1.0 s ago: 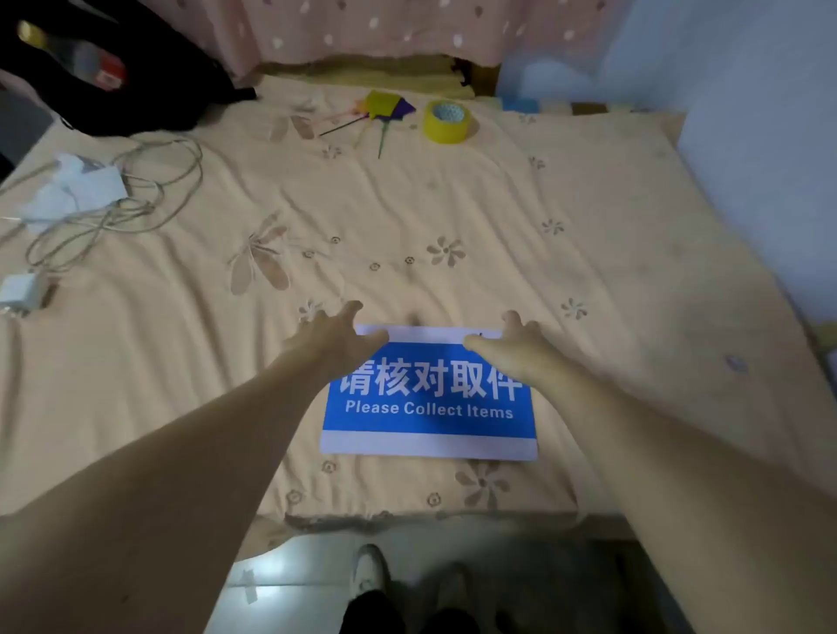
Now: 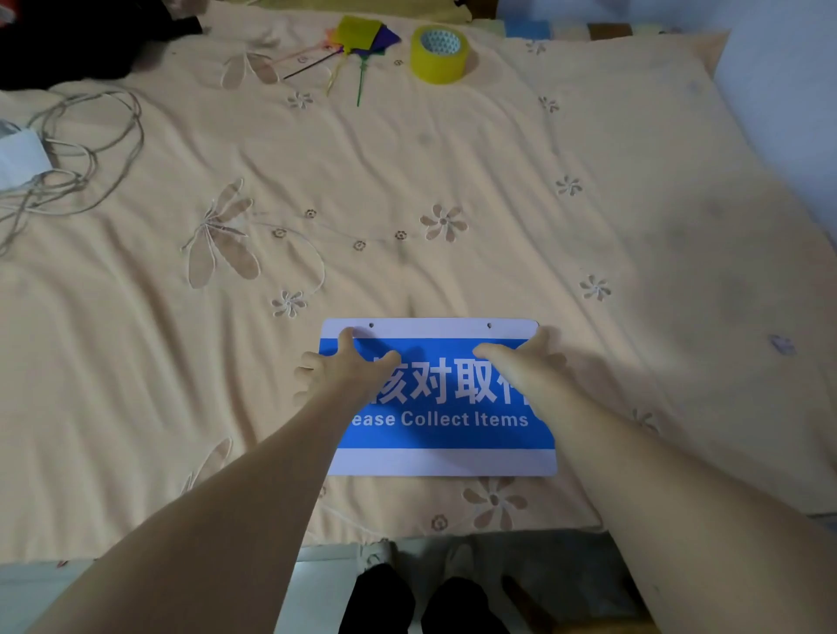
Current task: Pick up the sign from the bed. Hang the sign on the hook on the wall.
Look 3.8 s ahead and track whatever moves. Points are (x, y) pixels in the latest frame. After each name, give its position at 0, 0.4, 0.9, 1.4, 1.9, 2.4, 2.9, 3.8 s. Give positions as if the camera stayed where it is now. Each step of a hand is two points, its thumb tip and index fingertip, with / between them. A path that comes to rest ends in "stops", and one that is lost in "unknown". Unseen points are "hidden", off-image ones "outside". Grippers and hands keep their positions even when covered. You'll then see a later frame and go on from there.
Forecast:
blue and white sign: (437, 393) (436, 371) (500, 165) hidden hidden hidden hidden hidden
left hand: (391, 352)/(363, 339) (375, 324)/(355, 311) (419, 87)/(328, 20) unknown
right hand: (482, 348)/(536, 336) (504, 331)/(534, 321) (598, 61)/(773, 15) unknown

